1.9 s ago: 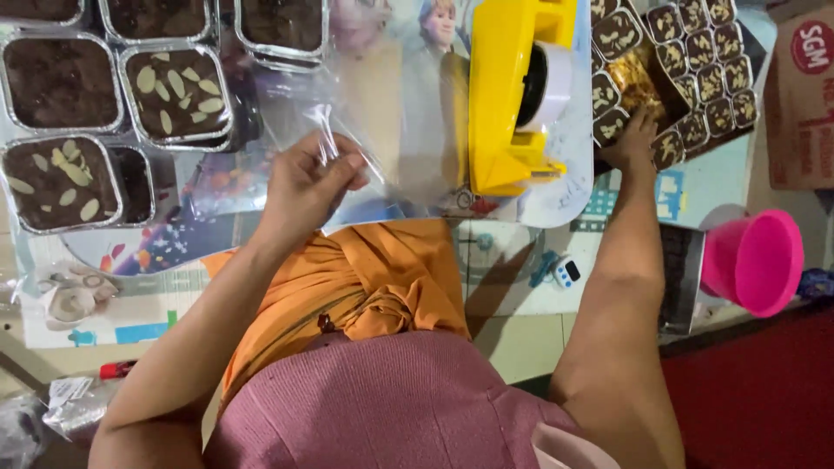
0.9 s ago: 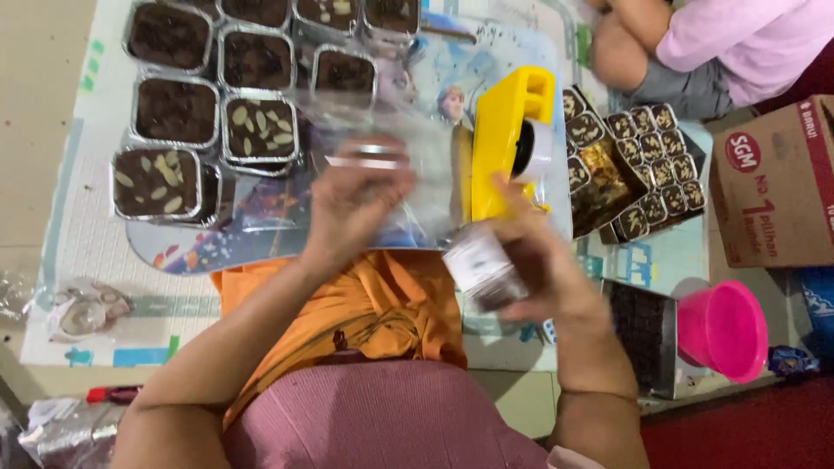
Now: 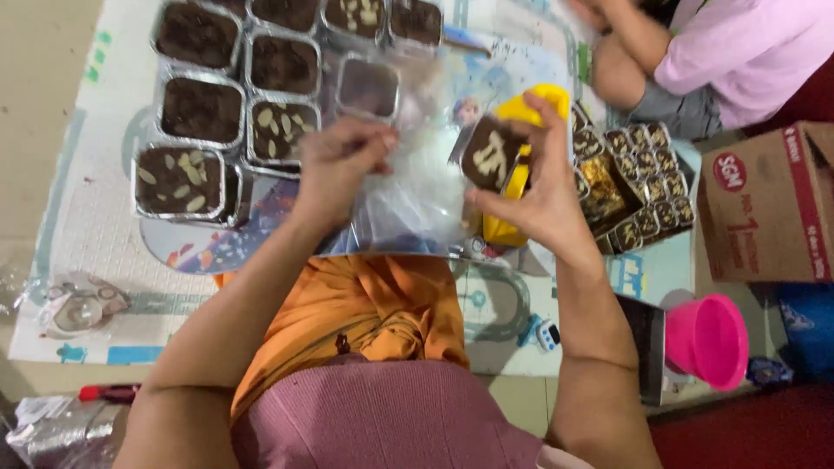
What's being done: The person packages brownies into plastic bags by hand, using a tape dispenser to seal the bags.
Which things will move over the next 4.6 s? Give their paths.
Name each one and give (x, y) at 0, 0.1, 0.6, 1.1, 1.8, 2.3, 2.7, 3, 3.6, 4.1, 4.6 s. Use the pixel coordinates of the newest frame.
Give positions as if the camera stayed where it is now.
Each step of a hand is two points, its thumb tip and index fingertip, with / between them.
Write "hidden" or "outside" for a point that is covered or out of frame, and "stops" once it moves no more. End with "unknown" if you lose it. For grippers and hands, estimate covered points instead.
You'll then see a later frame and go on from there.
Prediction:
clear plastic bag: (378, 117) (347, 90) (339, 97) (375, 127) (409, 171) (421, 194) (421, 205) (415, 203) (417, 201) (432, 190) (418, 198)
small almond brownie in foil cup: (490, 154) (495, 138) (474, 105) (452, 139) (423, 165) (422, 179) (417, 199) (414, 207) (416, 203) (435, 185) (420, 190)
left hand: (397, 146)/(394, 137) (383, 133)/(381, 127) (387, 144)/(378, 145) (400, 156)/(389, 148) (391, 172)/(388, 149) (446, 245)/(450, 235) (391, 188)/(429, 259) (409, 217)/(427, 262) (404, 236)/(398, 240) (413, 205)/(414, 213) (403, 220)/(398, 224)
right hand: (471, 198)/(523, 102) (473, 182)/(535, 88) (443, 149)/(515, 62) (432, 177)/(473, 98) (433, 214)/(466, 144) (441, 197)/(456, 155) (456, 202)/(457, 200) (454, 221)/(456, 216) (447, 220)/(470, 202) (491, 186)/(497, 184) (436, 218)/(465, 198)

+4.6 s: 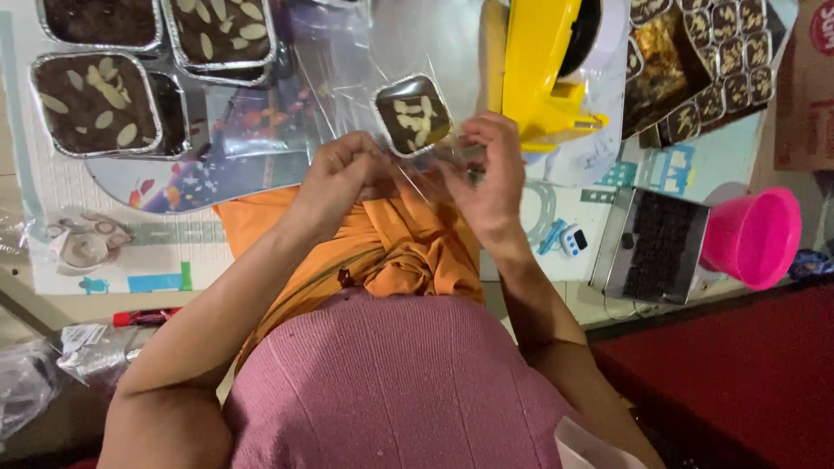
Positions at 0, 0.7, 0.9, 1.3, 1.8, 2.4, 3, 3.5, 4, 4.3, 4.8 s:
clear plastic bag: (408, 128) (409, 113) (397, 101) (448, 128) (430, 104) (443, 101) (431, 110) (432, 91) (428, 93) stops
small almond brownie in foil cup: (412, 116) (412, 100) (397, 91) (456, 122) (425, 99) (446, 97) (431, 109) (433, 80) (429, 85) (429, 91) (426, 93)
left hand: (391, 158)/(386, 162) (395, 179)/(382, 139) (361, 119)/(382, 93) (406, 123)/(427, 115) (380, 99)/(383, 94) (406, 112)/(404, 105) (401, 135)/(412, 100) (407, 121)/(406, 114) (401, 120)/(398, 127) (396, 128)/(389, 125) (392, 127)/(390, 123)
right hand: (432, 152)/(466, 125) (415, 148)/(441, 116) (393, 221)/(414, 127) (425, 142)/(520, 49) (424, 129)/(482, 41) (438, 126)/(462, 76) (434, 136)/(448, 112) (452, 128)/(462, 129) (458, 124)/(450, 125) (457, 135)/(453, 121) (458, 127)/(455, 126)

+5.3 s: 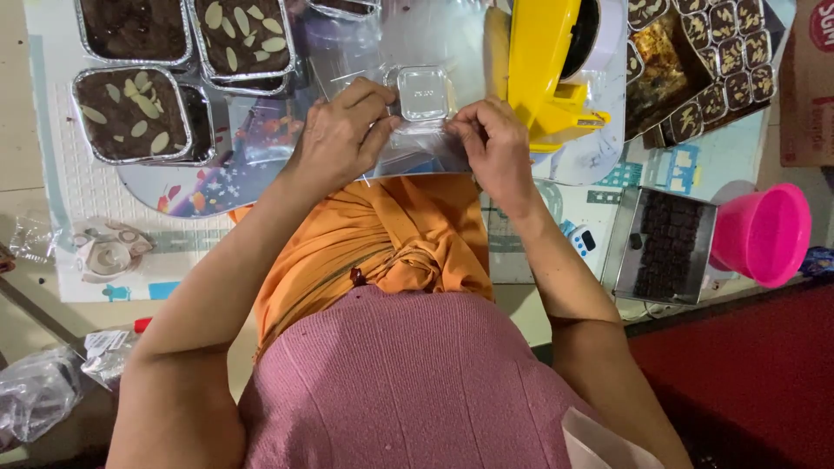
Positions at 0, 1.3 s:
right hand: (453, 125)/(460, 122) (605, 100)/(597, 97)

